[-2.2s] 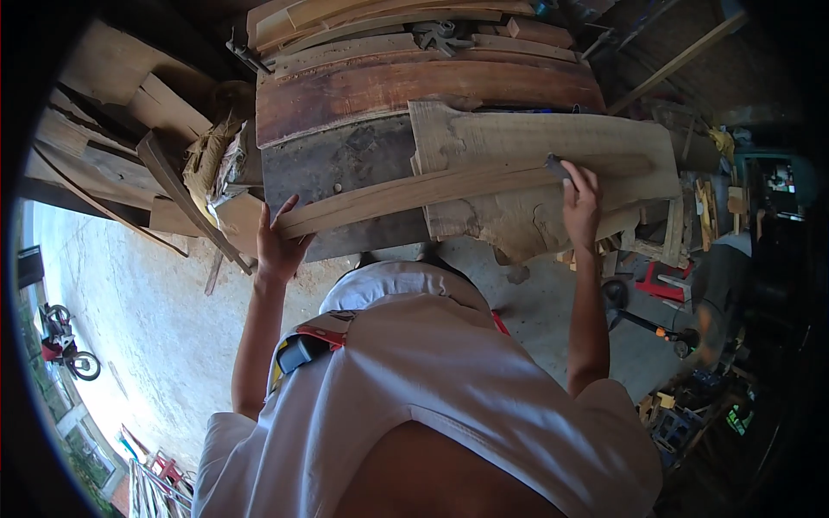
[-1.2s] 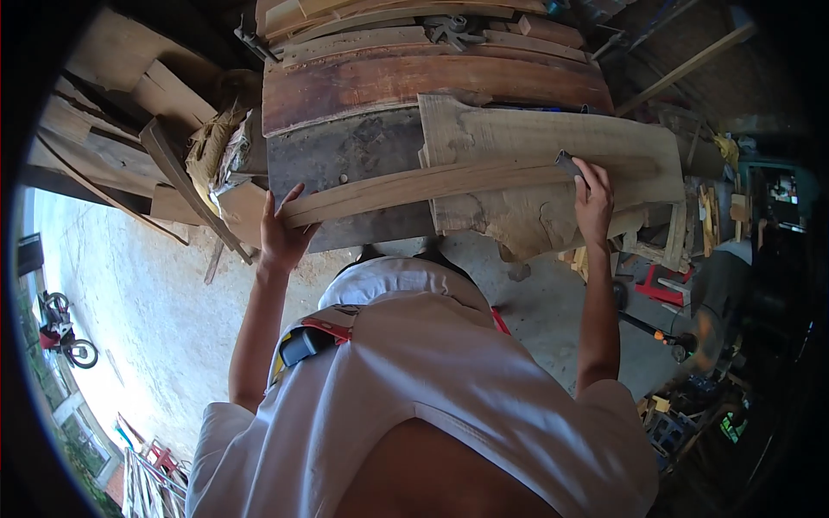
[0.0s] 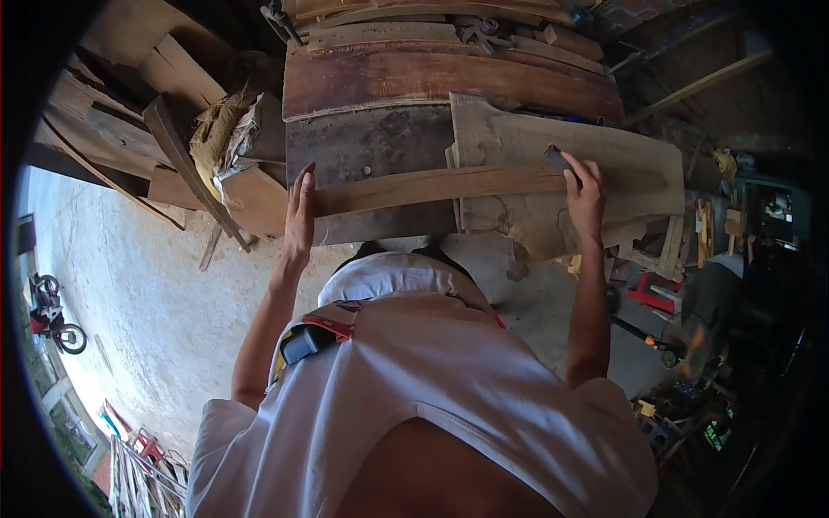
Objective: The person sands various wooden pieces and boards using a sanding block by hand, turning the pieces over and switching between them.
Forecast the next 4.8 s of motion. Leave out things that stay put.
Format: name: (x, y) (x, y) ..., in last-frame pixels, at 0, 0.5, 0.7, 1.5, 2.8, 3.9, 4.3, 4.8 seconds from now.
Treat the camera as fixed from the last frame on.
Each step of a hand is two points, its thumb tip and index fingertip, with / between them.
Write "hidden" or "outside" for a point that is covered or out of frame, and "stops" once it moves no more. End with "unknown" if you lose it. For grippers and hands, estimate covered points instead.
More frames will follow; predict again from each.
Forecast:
long narrow wooden strip: (479, 180) (517, 180) (525, 178) (528, 178) (487, 181) (178, 247) (215, 293) (215, 265)
small dark sanding block: (557, 158) (614, 169) (553, 176) (661, 173) (668, 196) (460, 136) (289, 172) (306, 164)
left hand: (314, 181)/(320, 163) (424, 205)/(424, 165) (427, 204)/(423, 171) (428, 204)/(423, 171) (423, 206)/(412, 171) (230, 347)/(225, 343) (235, 324)/(252, 325) (351, 230)/(366, 239)
right hand: (551, 173)/(545, 155) (611, 181)/(612, 165) (579, 185)/(576, 167) (660, 182)/(662, 170) (662, 187)/(668, 186) (461, 143)/(466, 124) (300, 179)/(281, 172) (205, 190)/(197, 192)

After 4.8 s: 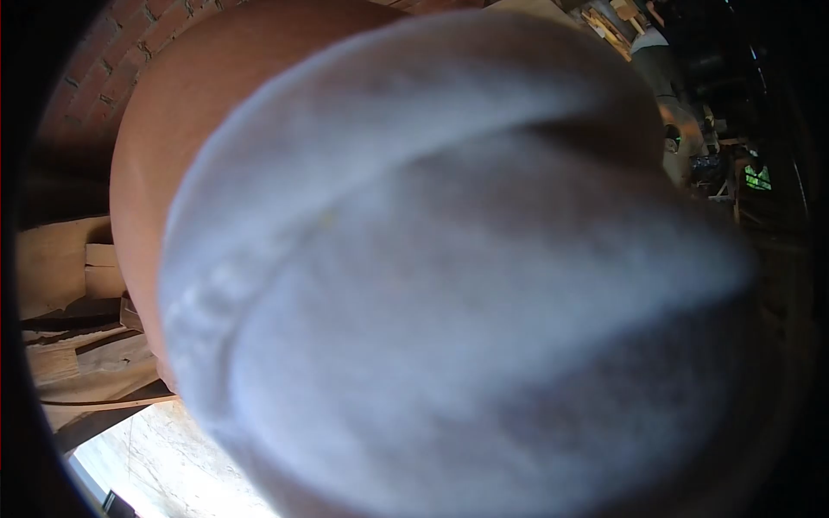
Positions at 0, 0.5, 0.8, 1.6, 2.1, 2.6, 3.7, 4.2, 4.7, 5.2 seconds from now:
long narrow wooden strip: (282, 372) (268, 360) (243, 345) (234, 312) (232, 265) stops
small dark sanding block: (287, 215) (293, 202) (310, 205) (327, 209) (464, 76) (534, 23) (444, 26) (496, 91) (512, 41) (542, 7)
wide pale rough-edged board: (472, 68) (472, 68) (472, 68) (472, 68) (472, 68) (483, 67) (494, 65) (503, 55) stops
left hand: (359, 249)/(376, 247) (259, 362)/(255, 359) (227, 349)/(222, 341) (236, 324)/(239, 322) (307, 188)/(305, 179) (419, 134)/(387, 129) (420, 131)/(391, 128) (411, 136)/(386, 133) stops
right hand: (224, 309)/(218, 317) (309, 189)/(288, 195) (327, 196)/(306, 196) (346, 207)/(327, 201) (469, 88)/(463, 71) (528, 30)/(528, 23) (462, 34)/(458, 28) (506, 90)/(501, 82) (527, 49)/(523, 38) (543, 16)/(544, 6)

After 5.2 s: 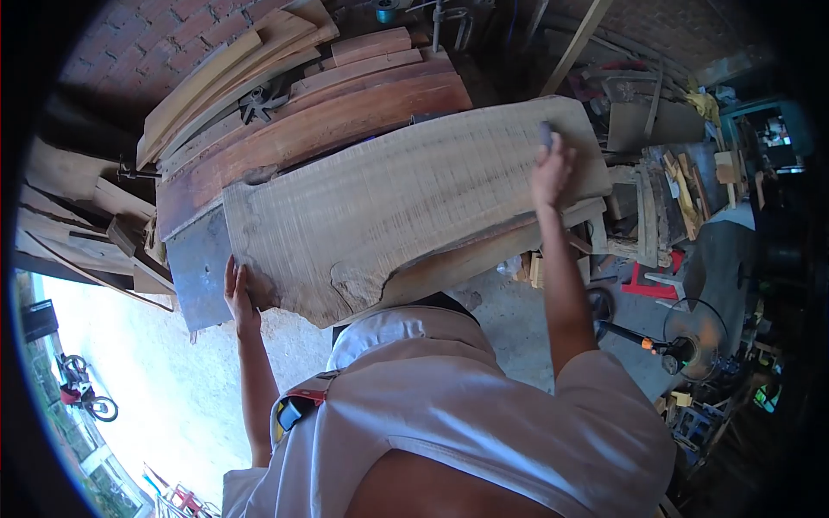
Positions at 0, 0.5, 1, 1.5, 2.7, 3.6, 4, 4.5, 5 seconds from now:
small dark sanding block: (547, 136) (592, 109) (542, 135) (266, 284) (353, 197) (600, 115) (599, 130) (596, 151) (574, 161)
wide pale rough-edged board: (417, 201) (410, 202) (402, 202) (368, 210) (382, 215) (400, 198) (386, 147) (403, 209) (398, 207)
left hand: (241, 268)/(234, 254) (240, 266)/(235, 255) (241, 265)/(237, 254) (228, 273)/(238, 261) (240, 276)/(243, 265) (206, 276)/(227, 274) (144, 243)/(152, 218) (211, 281)/(221, 274) (220, 268)/(226, 269)
right hand: (541, 151)/(551, 135) (582, 118)/(590, 108) (545, 150)/(549, 132) (290, 281)/(275, 263) (366, 218)/(368, 195) (598, 113)/(595, 116) (627, 104)/(621, 91) (602, 156)/(587, 153) (563, 170)/(575, 161)

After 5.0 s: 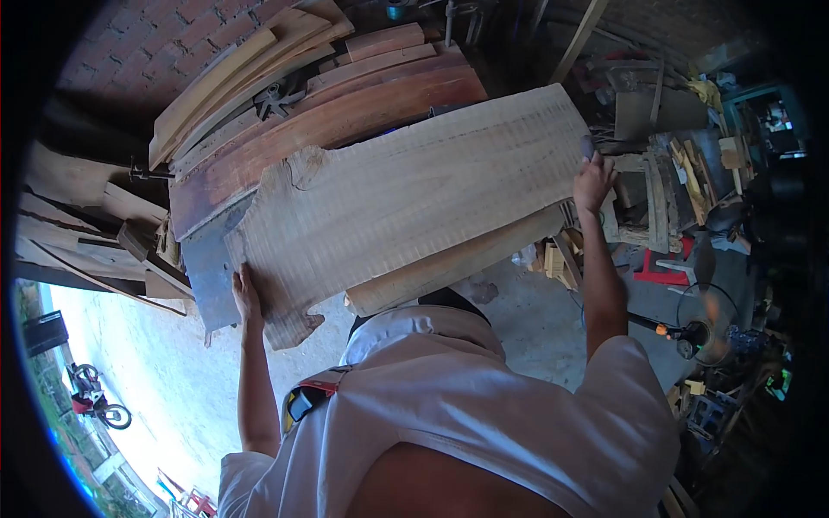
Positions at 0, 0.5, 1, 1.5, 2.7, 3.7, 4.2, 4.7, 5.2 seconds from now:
small dark sanding block: (588, 148) (512, 140) (401, 146) (477, 115) (447, 169) (314, 156) (283, 216) (297, 295) (297, 286)
wide pale rough-edged board: (421, 197) (403, 204) (406, 202) (419, 200) (390, 208) (338, 236) (330, 238) (335, 241) (351, 221)
left hand: (241, 264)/(247, 266) (241, 265)/(249, 266) (260, 262)/(249, 264) (261, 262)/(245, 264) (238, 265)/(258, 259) (246, 295)/(264, 287) (247, 300)/(267, 293) (240, 293)/(268, 291) (239, 292)/(270, 291)
right hand: (579, 156)/(589, 148) (511, 158)/(519, 143) (420, 157)/(419, 137) (496, 121)/(497, 103) (437, 190)/(444, 175) (315, 171)/(315, 157) (293, 231)/(287, 218) (313, 312)/(300, 296) (316, 302)/(303, 285)

